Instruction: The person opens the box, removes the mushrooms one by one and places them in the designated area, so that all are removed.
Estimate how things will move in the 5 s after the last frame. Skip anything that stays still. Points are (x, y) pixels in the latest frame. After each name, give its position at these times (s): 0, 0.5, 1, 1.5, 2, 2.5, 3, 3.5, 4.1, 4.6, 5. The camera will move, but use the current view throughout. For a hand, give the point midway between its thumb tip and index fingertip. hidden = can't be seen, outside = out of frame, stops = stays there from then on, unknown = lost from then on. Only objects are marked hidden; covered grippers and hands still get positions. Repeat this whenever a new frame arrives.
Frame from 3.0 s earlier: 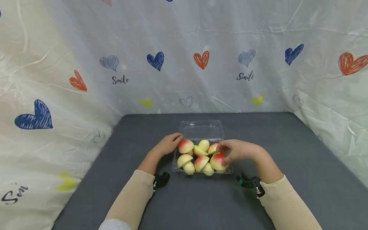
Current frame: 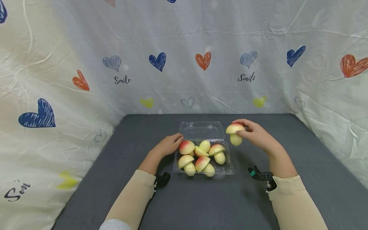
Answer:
yellow toy mushroom with red-tipped cap: (235, 133) (237, 134) (235, 138) (233, 142) (232, 146) stops
right hand: (232, 127) (235, 128) (234, 132) (232, 136) (231, 140) (230, 141) (230, 135) (225, 131) (213, 140) (211, 148) (213, 153)

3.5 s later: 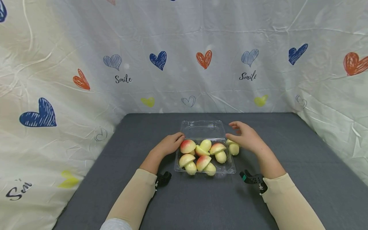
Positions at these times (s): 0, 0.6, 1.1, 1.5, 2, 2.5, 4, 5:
yellow toy mushroom with red-tipped cap: (219, 153) (219, 153) (219, 153) (217, 154) (217, 155) (217, 153) (230, 140) (243, 139)
right hand: (226, 130) (214, 140) (212, 148) (214, 152) (215, 153) (213, 151) (227, 138) (239, 135)

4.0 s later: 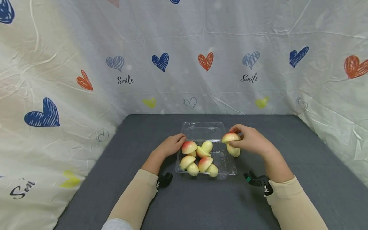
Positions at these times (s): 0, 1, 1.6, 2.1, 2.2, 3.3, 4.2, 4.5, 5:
yellow toy mushroom with red-tipped cap: (231, 141) (244, 140) (247, 141) (250, 142) (250, 142) (250, 146) stops
right hand: (228, 139) (240, 136) (243, 136) (247, 136) (247, 137) (247, 142) (244, 136) (239, 133) (229, 134)

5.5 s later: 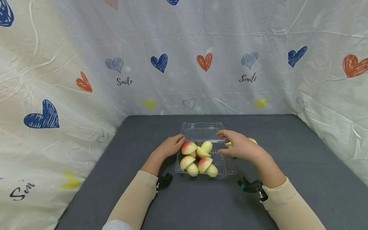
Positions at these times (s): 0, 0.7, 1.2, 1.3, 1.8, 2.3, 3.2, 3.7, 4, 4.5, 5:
yellow toy mushroom with red-tipped cap: (208, 167) (208, 167) (208, 168) (209, 167) (212, 163) (217, 154) (230, 146) (239, 142) (246, 140) (257, 140) (264, 140)
right hand: (215, 144) (203, 164) (204, 167) (207, 167) (210, 162) (216, 152) (229, 144) (237, 140) (243, 138) (254, 136) (261, 136)

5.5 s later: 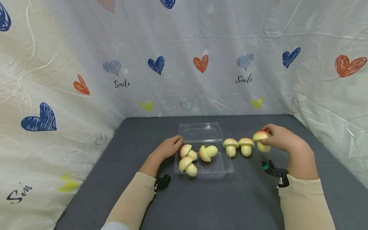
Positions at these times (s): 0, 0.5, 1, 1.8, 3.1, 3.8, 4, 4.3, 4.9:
right hand: (261, 137) (263, 138) (264, 140) (262, 144) (252, 132) (232, 134) (227, 136) (219, 139) (207, 148)

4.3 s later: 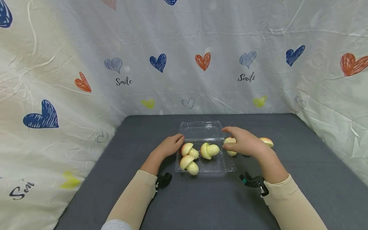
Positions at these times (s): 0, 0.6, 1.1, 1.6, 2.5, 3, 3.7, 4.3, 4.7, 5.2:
yellow toy mushroom with red-tipped cap: (209, 151) (209, 151) (207, 152) (208, 154) (213, 150) (220, 147) (229, 150) (237, 152) (241, 156) (237, 163)
right hand: (221, 138) (209, 147) (204, 151) (204, 153) (209, 148) (215, 144) (224, 146) (234, 148) (240, 153) (237, 160)

